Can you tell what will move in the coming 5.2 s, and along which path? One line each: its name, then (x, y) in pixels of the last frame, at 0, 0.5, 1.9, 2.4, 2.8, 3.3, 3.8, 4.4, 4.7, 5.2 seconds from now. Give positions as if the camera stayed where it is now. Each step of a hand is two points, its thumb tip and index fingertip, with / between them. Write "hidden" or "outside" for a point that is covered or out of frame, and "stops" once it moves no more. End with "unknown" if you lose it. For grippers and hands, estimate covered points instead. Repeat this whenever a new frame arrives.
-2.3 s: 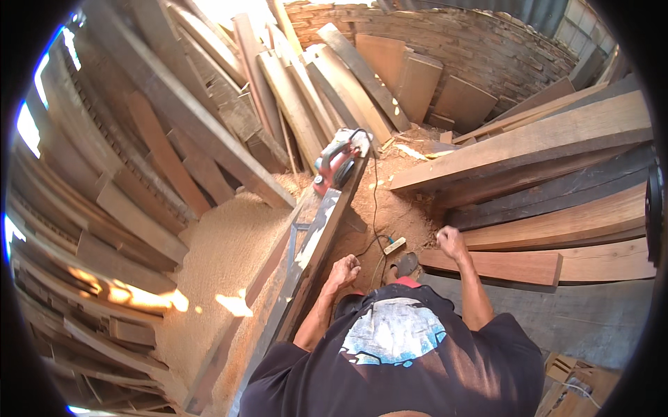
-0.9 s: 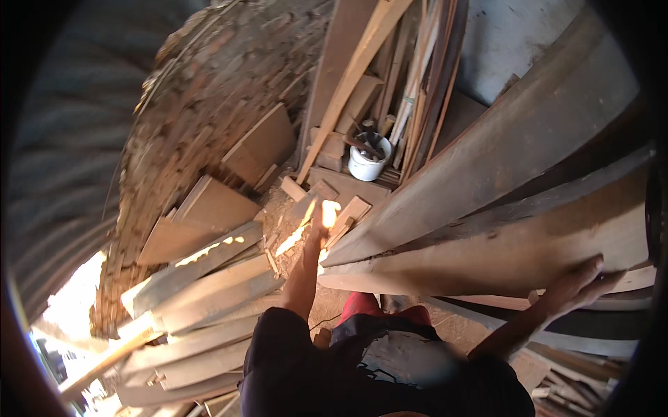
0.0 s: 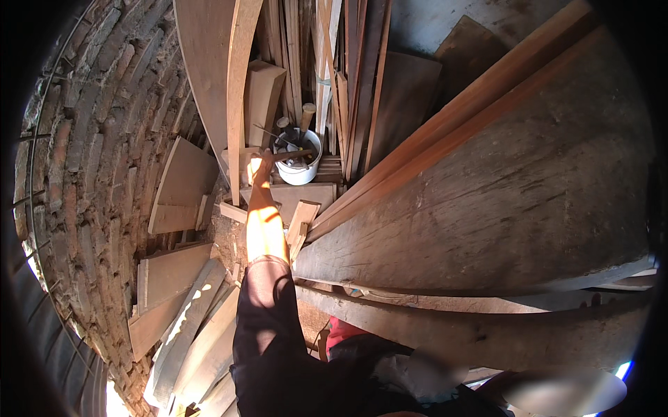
hammer with wooden handle: (290, 155) (293, 168) outside outside (416, 412) (418, 403) (417, 399) (415, 403) (409, 412) (411, 401)
left hand: (278, 148)/(272, 152) (280, 173)/(270, 176) (389, 397)/(386, 392) (413, 386)/(408, 384) (420, 377)/(410, 375) (422, 374)/(416, 369) (424, 372)/(417, 365) (425, 375)/(423, 375) (425, 381)/(423, 381) (428, 379)/(428, 380)
right hand: (598, 353)/(618, 332) (602, 346)/(620, 320) (462, 285)/(469, 265) (380, 391)/(379, 389) (417, 386)/(415, 383) (425, 378)/(419, 377) (425, 376)/(420, 373) (416, 379)/(414, 375) (401, 387)/(395, 386) (400, 376)/(399, 372)

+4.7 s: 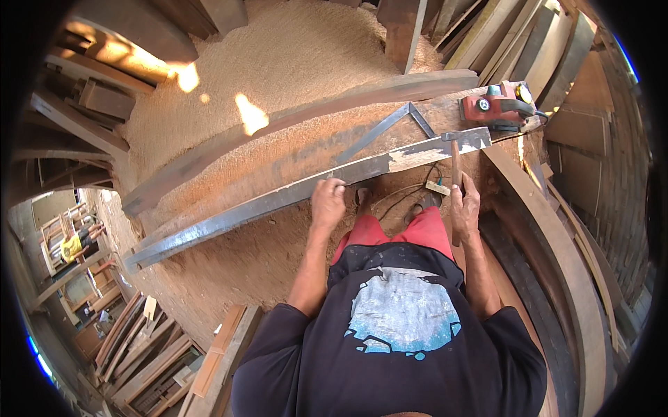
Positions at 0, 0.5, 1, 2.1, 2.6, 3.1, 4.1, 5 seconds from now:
hammer with wooden handle: (456, 175) (447, 182) (433, 180) (396, 181) (396, 182) (395, 180) (399, 185) (414, 173)
left hand: (341, 188)/(341, 183) (320, 189)/(318, 186) (355, 175)/(355, 174) (362, 175)/(360, 173) (363, 175)/(361, 174) (363, 175)/(361, 173) (366, 174)/(362, 174) (346, 168)/(342, 167)
right hand: (455, 185)/(455, 176) (444, 188)/(444, 190) (433, 190)/(432, 178) (411, 202)/(406, 176) (411, 202)/(405, 177) (409, 200)/(405, 176) (409, 202)/(407, 178) (419, 188)/(418, 172)

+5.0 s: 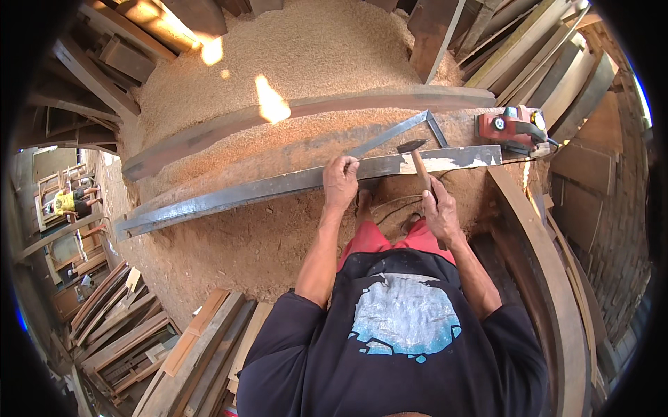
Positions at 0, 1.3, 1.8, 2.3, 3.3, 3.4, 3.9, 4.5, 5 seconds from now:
hammer with wooden handle: (424, 177) (397, 182) (389, 189) (429, 186) (466, 200) (463, 197) (463, 207) (433, 207) (445, 233)
left hand: (357, 163)/(353, 161) (357, 175)/(354, 173) (355, 175)/(354, 173) (372, 186)/(370, 182) (360, 179)/(366, 157) (360, 176)/(367, 154) (365, 173)/(373, 143) (409, 217)/(412, 215) (429, 178)/(433, 177)
right hand: (427, 193)/(427, 178) (402, 202)/(406, 178) (393, 204)/(396, 180) (418, 197)/(430, 201) (453, 203)/(453, 206) (450, 200)/(451, 202) (449, 207)/(450, 207) (418, 220)/(419, 217) (439, 233)/(434, 237)

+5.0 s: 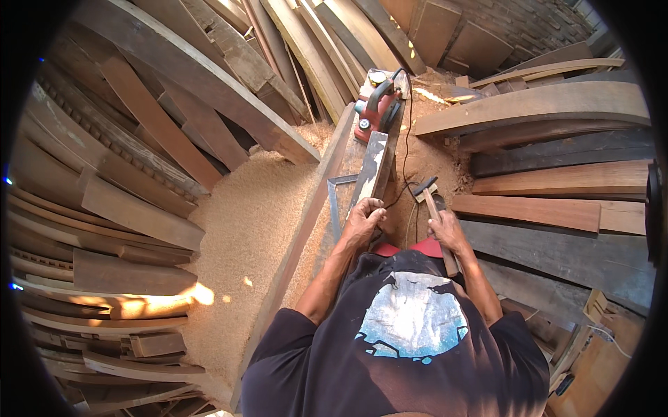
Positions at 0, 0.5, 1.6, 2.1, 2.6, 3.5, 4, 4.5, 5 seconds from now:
hammer with wooden handle: (434, 214) (433, 223) (424, 221) (408, 219) (398, 262) (425, 260) (476, 260) (473, 210) (503, 159)
left hand: (381, 210)/(382, 206) (394, 212)/(394, 215) (436, 218)/(436, 216) (421, 215)/(424, 215) (408, 267)/(411, 265) (437, 267)/(437, 267) (489, 259)/(492, 251) (467, 226)/(462, 212) (460, 197)/(460, 192)
right hand: (430, 221)/(434, 225) (432, 234)/(435, 223) (435, 226)/(433, 223) (521, 313)/(520, 312) (572, 321)/(572, 322) (539, 321)/(540, 322) (491, 269)/(483, 268) (480, 195)/(479, 195) (503, 147)/(503, 141)

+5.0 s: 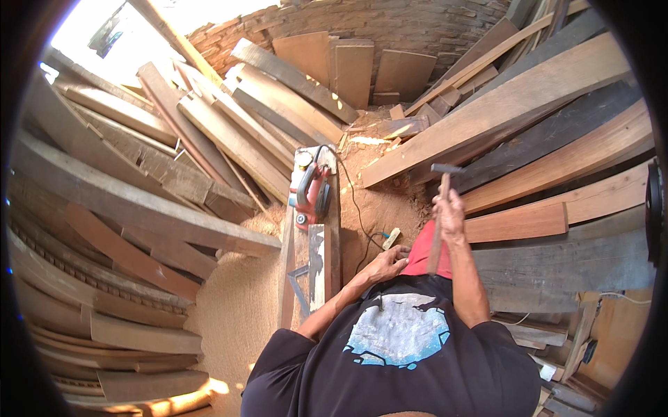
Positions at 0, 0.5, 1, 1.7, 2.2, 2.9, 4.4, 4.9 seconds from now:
hammer with wooden handle: (441, 208) (536, 140) (544, 98) (558, 104) (538, 76) (524, 72) (532, 76) (464, 216)
chisel with pale wooden handle: hidden hidden hidden hidden (481, 93) (474, 109) (494, 55) (482, 72)
left hand: (408, 261)/(408, 252) (381, 196)/(379, 192) (339, 160)/(334, 164) (406, 106)/(402, 106) (448, 104)/(449, 104) (472, 117)/(475, 115) (487, 59)/(493, 55) (476, 81)/(492, 80)
right hand: (438, 197)/(438, 190) (527, 126)/(524, 131) (546, 89)/(559, 86) (558, 86)/(573, 100) (550, 75)/(566, 86) (550, 88)/(567, 94) (542, 77)/(555, 88) (469, 205)/(468, 220)

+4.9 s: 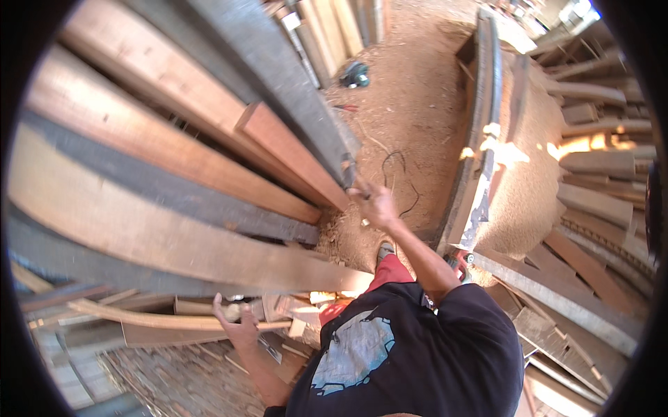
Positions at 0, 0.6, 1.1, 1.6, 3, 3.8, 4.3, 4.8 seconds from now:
hammer with wooden handle: (361, 188) (468, 227) (463, 222) (462, 227) (465, 237) (497, 209) (507, 205) (519, 198)
chisel with pale wooden handle: (236, 312) (256, 305) (251, 297) (384, 157) (497, 108) (522, 201) (520, 196) (522, 191)
left hand: (245, 307)/(220, 298) (247, 273)/(225, 283) (250, 274)/(231, 283) (379, 167)/(369, 153) (488, 123)/(488, 121) (502, 210)/(506, 211) (499, 209)/(504, 207) (500, 203)/(504, 202)
right hand: (351, 194)/(355, 183) (463, 224)/(465, 228) (458, 223)/(460, 230) (455, 226)/(457, 233) (461, 232)/(463, 242) (499, 197)/(495, 215) (507, 192)/(505, 215) (518, 188)/(521, 213)

